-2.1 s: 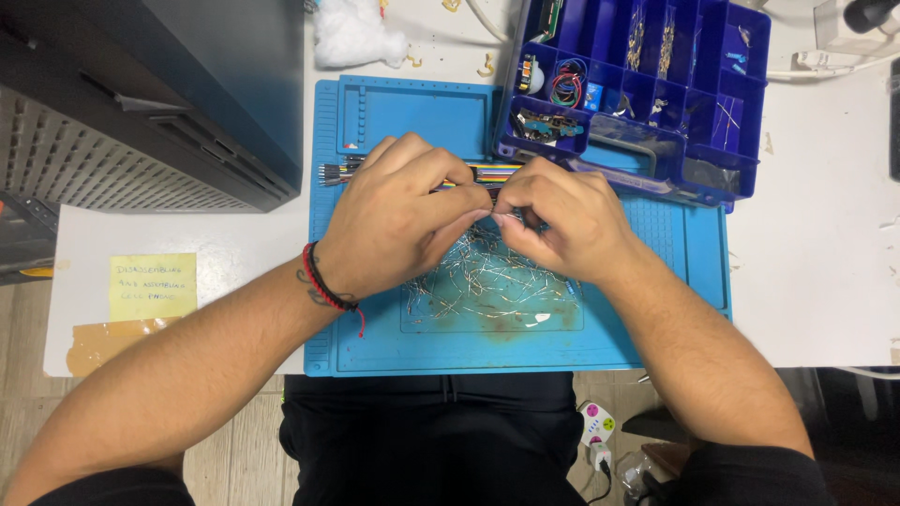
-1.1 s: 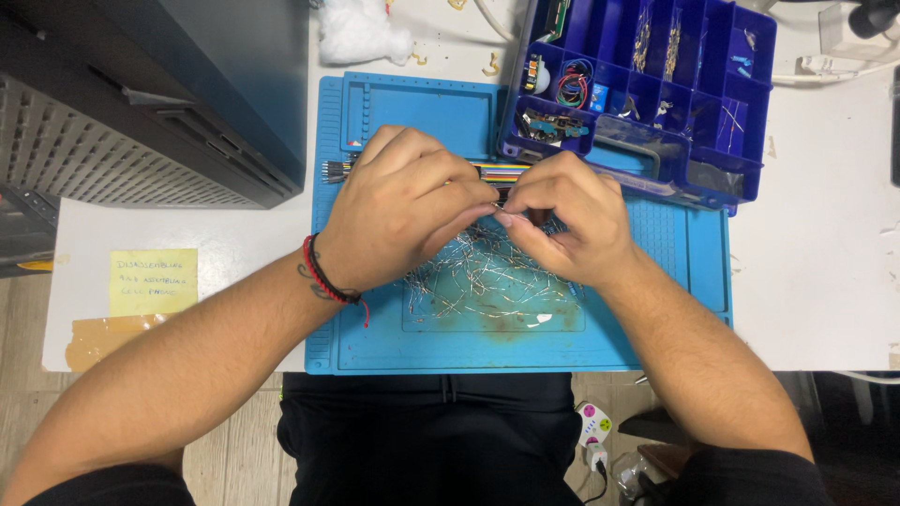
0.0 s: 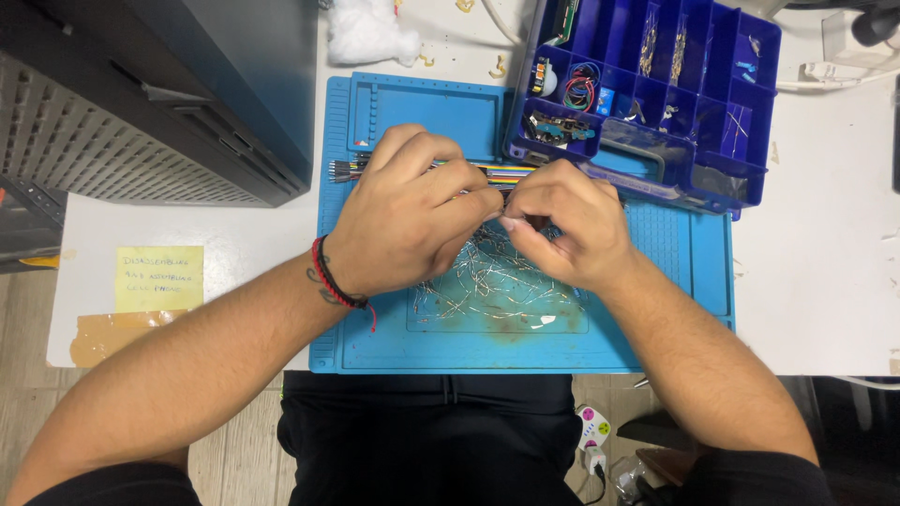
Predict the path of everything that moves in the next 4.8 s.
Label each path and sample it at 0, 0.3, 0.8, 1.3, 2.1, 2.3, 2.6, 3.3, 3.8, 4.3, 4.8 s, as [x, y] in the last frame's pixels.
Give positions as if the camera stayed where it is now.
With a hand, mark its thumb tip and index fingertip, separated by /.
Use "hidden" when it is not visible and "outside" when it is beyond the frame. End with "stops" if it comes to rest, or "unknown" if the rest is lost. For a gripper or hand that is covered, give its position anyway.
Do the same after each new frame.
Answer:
small resistor with wire leads: [503, 214] [504, 208] [505, 211] [503, 208] [694, 50] hidden hidden hidden hidden hidden hidden
left hand: [482, 195]/[490, 205] [499, 203]/[495, 193] [478, 193]/[495, 199] [491, 197]/[491, 202] [455, 176]/[463, 168] [440, 215]/[440, 207] [432, 203]/[430, 198] [426, 210]/[416, 210] [455, 199]/[443, 202] [501, 213]/[486, 202] [504, 214]/[492, 205]
right hand: [504, 213]/[512, 215] [510, 209]/[516, 210] [509, 209]/[514, 209] [510, 208]/[512, 209] [702, 66]/[702, 63] [690, 67]/[705, 48] [670, 70]/[677, 48] [496, 212]/[486, 194] [488, 225]/[503, 202] [507, 206]/[516, 210] [510, 201]/[520, 206]

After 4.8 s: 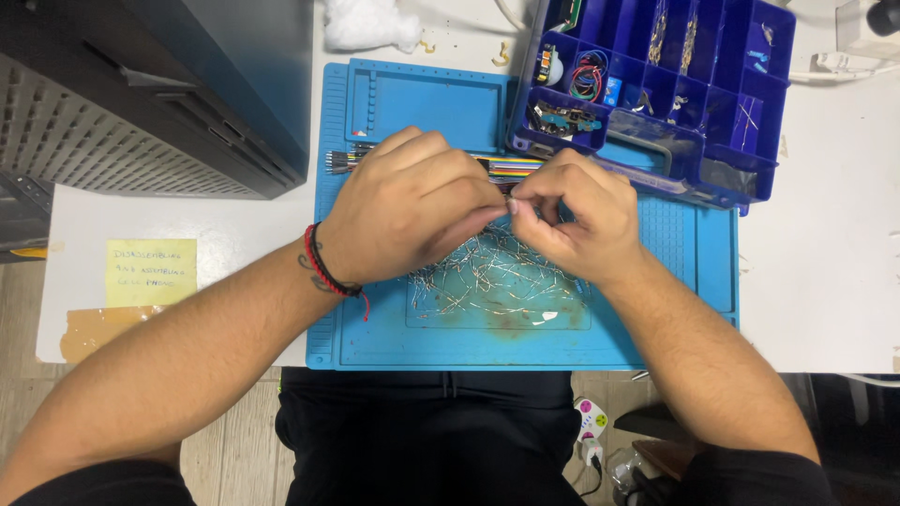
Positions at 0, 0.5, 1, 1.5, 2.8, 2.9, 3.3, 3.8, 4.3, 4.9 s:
left hand: [507, 209]/[494, 200] [504, 205]/[492, 197] [503, 208]/[487, 203] [500, 208]/[496, 202] [505, 228]/[488, 208] [505, 230]/[486, 210] [500, 218]/[489, 211] [503, 221]/[506, 195] [502, 216]/[506, 205] [503, 208]/[504, 197]

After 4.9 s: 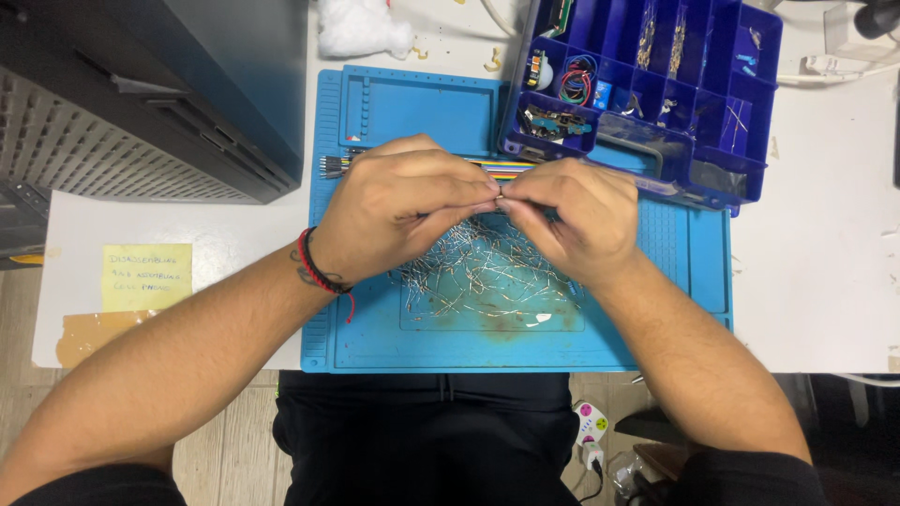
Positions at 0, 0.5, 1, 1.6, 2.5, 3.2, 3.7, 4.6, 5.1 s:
small resistor with wire leads: [501, 195] [499, 195] [497, 196] [493, 201] [495, 192] [697, 42] hidden hidden hidden
left hand: [493, 211]/[494, 200] [491, 207]/[495, 190] [486, 197]/[488, 193] [483, 193]/[482, 194] [485, 192]/[475, 185] [471, 175]/[469, 174] [445, 232]/[498, 204] [481, 219]/[484, 214] [489, 214]/[489, 211]
right hand: [501, 197]/[513, 193] [498, 196]/[510, 195] [499, 195]/[512, 191] [498, 201]/[505, 199] [518, 187]/[513, 191] [705, 54]/[703, 36] [625, 101]/[617, 73] [486, 239]/[503, 206] [498, 211]/[504, 207]

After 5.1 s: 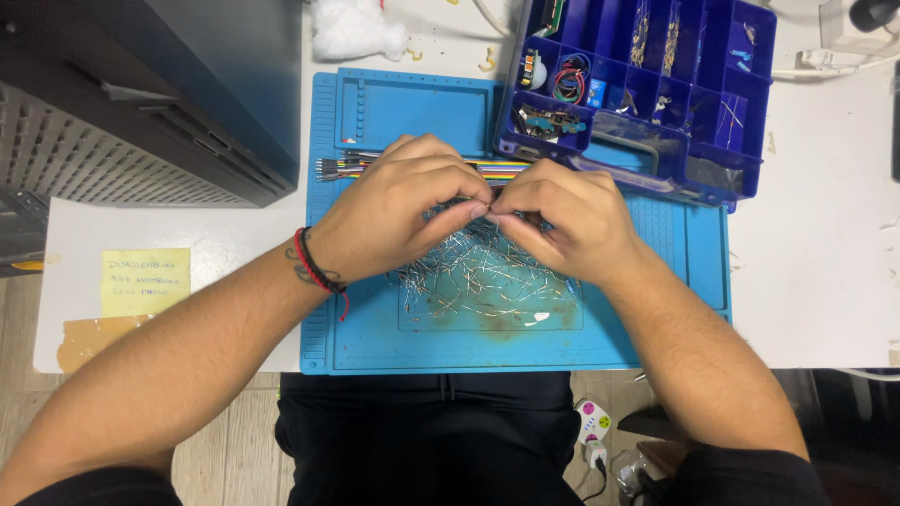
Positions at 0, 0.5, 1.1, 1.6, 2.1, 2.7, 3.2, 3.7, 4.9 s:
left hand: [484, 214]/[484, 211] [487, 209]/[492, 201] [490, 208]/[478, 202] [489, 212]/[485, 204] [485, 202]/[478, 203] [487, 207]/[487, 201] [487, 211]/[488, 207] [486, 215]/[485, 210] [471, 192]/[487, 208]
right hand: [494, 211]/[500, 207] [498, 200]/[511, 196] [471, 240]/[515, 205] [512, 192]/[519, 194] [499, 203]/[503, 206] [499, 203]/[508, 202] [498, 207]/[506, 202] [499, 206]/[504, 208] [494, 211]/[506, 216]

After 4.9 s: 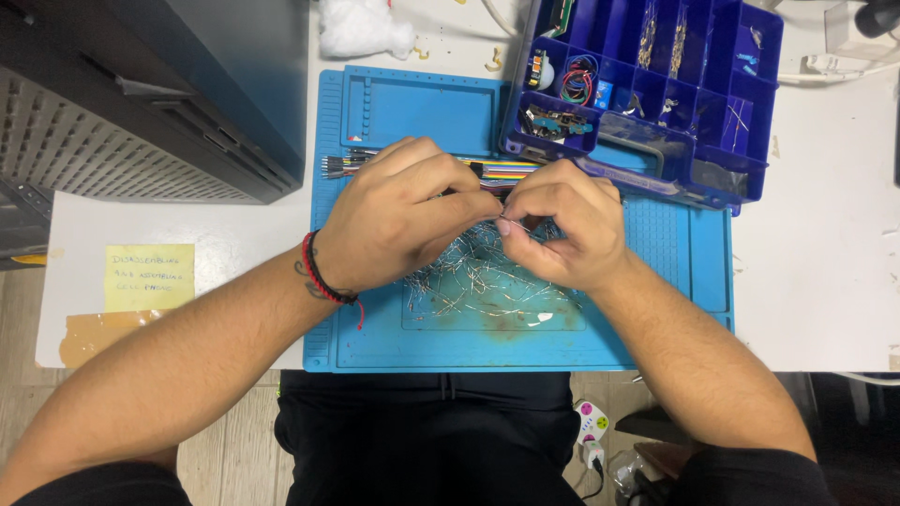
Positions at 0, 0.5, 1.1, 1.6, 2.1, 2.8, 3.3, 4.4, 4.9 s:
small resistor with wire leads: [505, 219] [502, 215] [499, 215] [507, 206] [506, 204] [505, 190] [500, 198] [498, 202] [503, 191]
left hand: [478, 192]/[494, 208] [491, 211]/[493, 206] [492, 217]/[489, 214] [497, 219]/[493, 208] [498, 213]/[496, 207] [489, 191]/[482, 188] [490, 193]/[488, 191] [492, 198]/[486, 193] [491, 201]/[498, 175]
right hand: [500, 211]/[512, 217] [501, 216]/[511, 216] [505, 210]/[508, 213] [512, 212]/[530, 195] [516, 196]/[519, 196] [512, 191]/[525, 177] [514, 194]/[512, 196] [507, 197]/[508, 198] [518, 186]/[519, 188]

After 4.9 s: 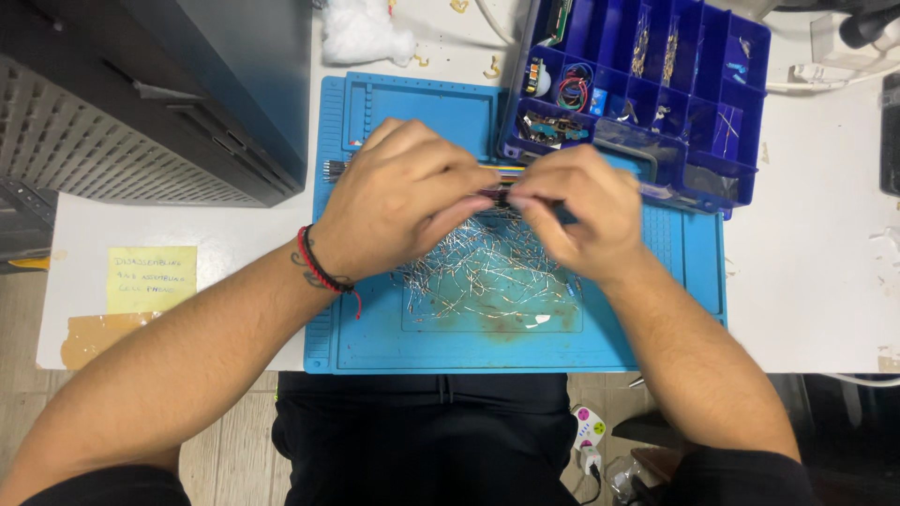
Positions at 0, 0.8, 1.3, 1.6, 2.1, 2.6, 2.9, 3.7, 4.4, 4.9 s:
small resistor with wire leads: hidden hidden hidden hidden hidden hidden [462, 235] [490, 215] [498, 183] [501, 203]
left hand: [491, 203]/[497, 178] [469, 187]/[484, 174] [435, 236]/[453, 217] [446, 226]/[444, 222] [446, 235]/[439, 218] [451, 242]/[447, 228] [448, 239]/[443, 232] [481, 225]/[486, 216] [474, 177]/[486, 176] [485, 202]/[497, 202]
right hand: [516, 190]/[517, 191] [729, 73]/[755, 76] [520, 188]/[524, 181] [477, 251]/[485, 216] [481, 232]/[483, 230] [477, 233]/[481, 225] [471, 236]/[472, 228] [498, 214]/[498, 209] [538, 196]/[528, 209] [500, 201]/[506, 198]

